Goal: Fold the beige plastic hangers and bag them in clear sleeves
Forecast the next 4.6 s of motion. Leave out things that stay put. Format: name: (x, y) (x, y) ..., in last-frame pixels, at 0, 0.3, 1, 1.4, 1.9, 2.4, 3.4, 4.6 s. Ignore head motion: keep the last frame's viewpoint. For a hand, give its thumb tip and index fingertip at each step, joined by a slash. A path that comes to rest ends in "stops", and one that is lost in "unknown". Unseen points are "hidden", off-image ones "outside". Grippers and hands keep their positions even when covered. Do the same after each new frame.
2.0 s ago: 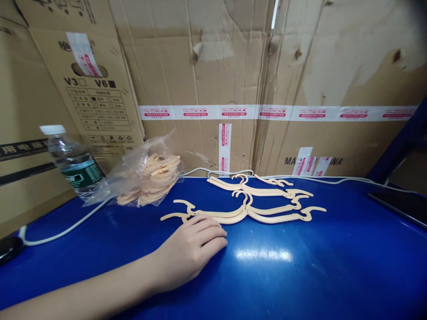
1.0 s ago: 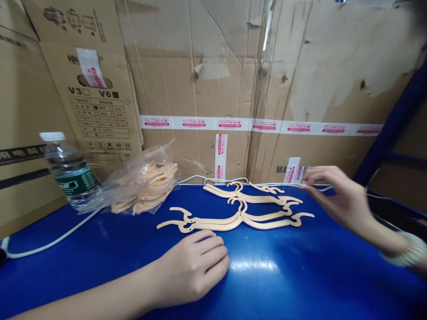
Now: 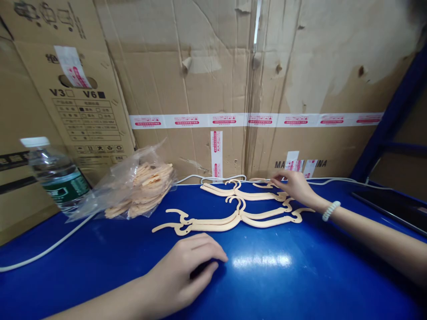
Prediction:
beige folding plastic hanger: (235, 193) (235, 193) (234, 193) (236, 182) (261, 197) (260, 210) (252, 200) (241, 223)
small beige hanger end hook: (267, 185) (230, 204) (195, 225) (185, 217) (183, 215) (186, 216) (173, 218) (175, 231)
left hand: (214, 260)/(230, 263) (224, 263)/(230, 239) (214, 229)/(204, 237) (206, 225)/(201, 227) (202, 217)/(198, 224) (206, 221)/(199, 226) (201, 219)/(192, 226) (229, 308)/(237, 265)
right hand: (268, 177)/(272, 181) (247, 202)/(250, 209) (260, 195)/(258, 198) (262, 189)/(263, 190) (280, 209)/(273, 208) (283, 215)/(273, 213) (282, 223)/(270, 216) (275, 226)/(277, 233)

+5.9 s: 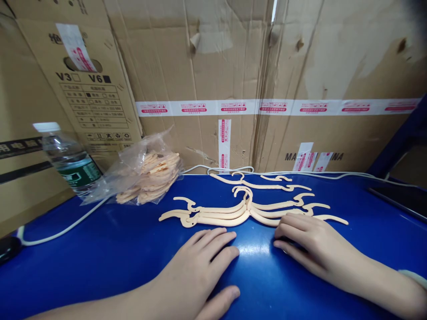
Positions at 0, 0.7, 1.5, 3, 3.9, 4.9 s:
beige folding plastic hanger: (242, 181) (242, 181) (242, 181) (242, 181) (253, 174) (276, 211)
small beige hanger end hook: (277, 178) (277, 178) (277, 178) (227, 220) (197, 209) (180, 214)
left hand: (232, 291)/(242, 256) (231, 291)/(241, 256) (223, 265)/(239, 260) (233, 242)/(233, 241) (209, 210)/(199, 220) (202, 225)/(195, 229)
right hand: (277, 240)/(278, 246) (278, 238)/(278, 248) (288, 222)/(278, 220) (242, 235)/(246, 244) (279, 183)/(283, 185) (298, 229)/(294, 216)

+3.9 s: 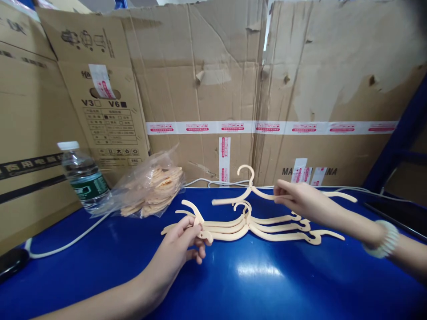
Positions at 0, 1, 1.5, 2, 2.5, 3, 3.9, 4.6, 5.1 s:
beige folding plastic hanger: (248, 227) (248, 227) (248, 227) (248, 227) (248, 227) (248, 227) (235, 201) stops
beige folding plastic hanger: (251, 188) (270, 225) (267, 237) (260, 247) (260, 208) (246, 237) (235, 206) stops
beige folding plastic hanger: (247, 221) (247, 221) (247, 221) (247, 221) (247, 221) (247, 221) (235, 197) stops
beige folding plastic hanger: (246, 216) (246, 216) (246, 216) (246, 216) (246, 216) (246, 216) (235, 194) stops
small beige hanger end hook: (183, 231) (183, 231) (183, 231) (183, 231) (183, 231) (183, 231) (186, 207) stops
small beige hanger end hook: (199, 222) (184, 227) (186, 226) (181, 229) (186, 226) (179, 245) (186, 212) stops
left hand: (210, 224)/(201, 233) (204, 237)/(197, 242) (202, 237)/(196, 244) (202, 242)/(186, 244) (217, 259)/(218, 267) outside/(236, 272) (224, 268)/(231, 238) (217, 271)/(226, 255) (216, 272)/(227, 256)
right hand: (275, 198)/(279, 200) (294, 243)/(289, 230) unknown

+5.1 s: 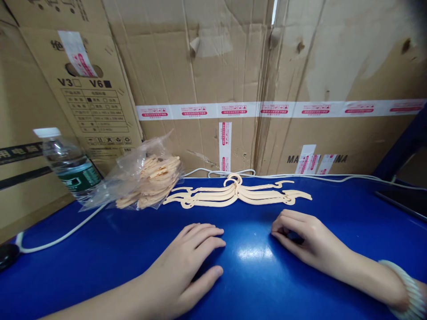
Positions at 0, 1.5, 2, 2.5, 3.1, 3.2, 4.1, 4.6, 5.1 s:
beige folding plastic hanger: (238, 197) (238, 197) (238, 197) (238, 197) (238, 197) (238, 197) (246, 189) (250, 183) (238, 203)
small beige hanger end hook: (185, 203) (185, 203) (185, 203) (185, 203) (185, 203) (185, 203) (191, 207) (187, 199) (199, 221)
left hand: (217, 268)/(229, 251) (217, 265)/(228, 251) (217, 264)/(227, 250) (216, 263)/(228, 250) (216, 260)/(228, 249) (216, 259)/(228, 247) (210, 239)/(218, 230) (196, 213)/(186, 194) (209, 223)/(213, 215)
right hand: (277, 230)/(276, 238) (284, 235)/(285, 240) (281, 226)/(278, 234) (275, 224)/(281, 236) (288, 210)/(275, 194) (288, 210)/(272, 196) (285, 209)/(288, 212) (291, 208)/(284, 202) (287, 219)/(270, 217)

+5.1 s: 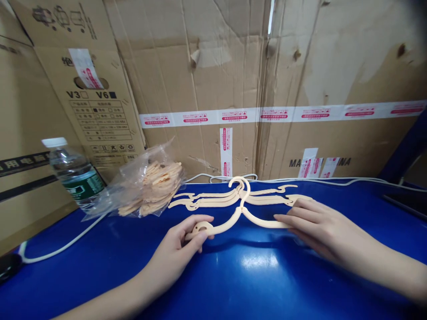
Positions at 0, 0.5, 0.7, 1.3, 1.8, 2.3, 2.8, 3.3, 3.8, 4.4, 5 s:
beige folding plastic hanger: (241, 209) (241, 209) (239, 204) (242, 218) (242, 297) (246, 312) (247, 283) (250, 279) (247, 271) (247, 261) (247, 261)
small beige hanger end hook: (202, 228) (202, 228) (201, 227) (198, 228) (216, 231) (235, 244) (239, 229) (242, 240) (241, 235) (241, 231) (241, 231)
left hand: (212, 230)/(216, 222) (211, 228)/(214, 220) (212, 227)/(214, 217) (209, 227)/(202, 209) (216, 236)/(203, 224) (227, 261)/(224, 266) (231, 272)/(243, 247) (221, 286)/(238, 250) (223, 286)/(241, 268) (222, 289)/(243, 258) (218, 283)/(240, 257)
right hand: (292, 226)/(274, 223) (310, 219)/(287, 218) (300, 218)/(281, 208) (290, 210)/(279, 207) (275, 240)/(281, 235) (285, 294)/(258, 272) (280, 280)/(256, 251) (275, 271)/(253, 242) (280, 282)/(250, 267) (279, 283)/(246, 258) (288, 237)/(267, 225)

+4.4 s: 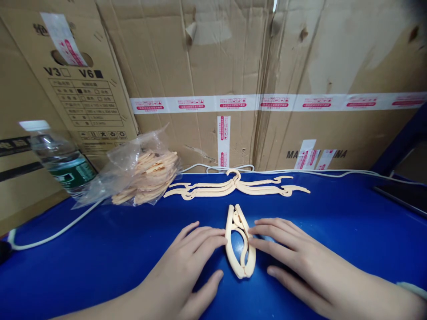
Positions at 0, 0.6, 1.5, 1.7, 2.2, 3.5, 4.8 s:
beige folding plastic hanger: (236, 187) (236, 187) (240, 189) (242, 191) (250, 169) (242, 199) (251, 257)
small beige hanger end hook: (184, 194) (184, 194) (187, 197) (187, 198) (185, 189) (200, 222) (206, 222)
left hand: (215, 272)/(237, 244) (212, 268)/(234, 243) (214, 260)/(229, 247) (214, 258)/(228, 246) (211, 243)/(220, 236) (210, 226)/(213, 212) (209, 220)/(204, 197)
right hand: (271, 266)/(240, 244) (282, 224)/(262, 213) (285, 202)/(273, 199) (283, 204)/(281, 207) (294, 194)/(288, 187) unknown

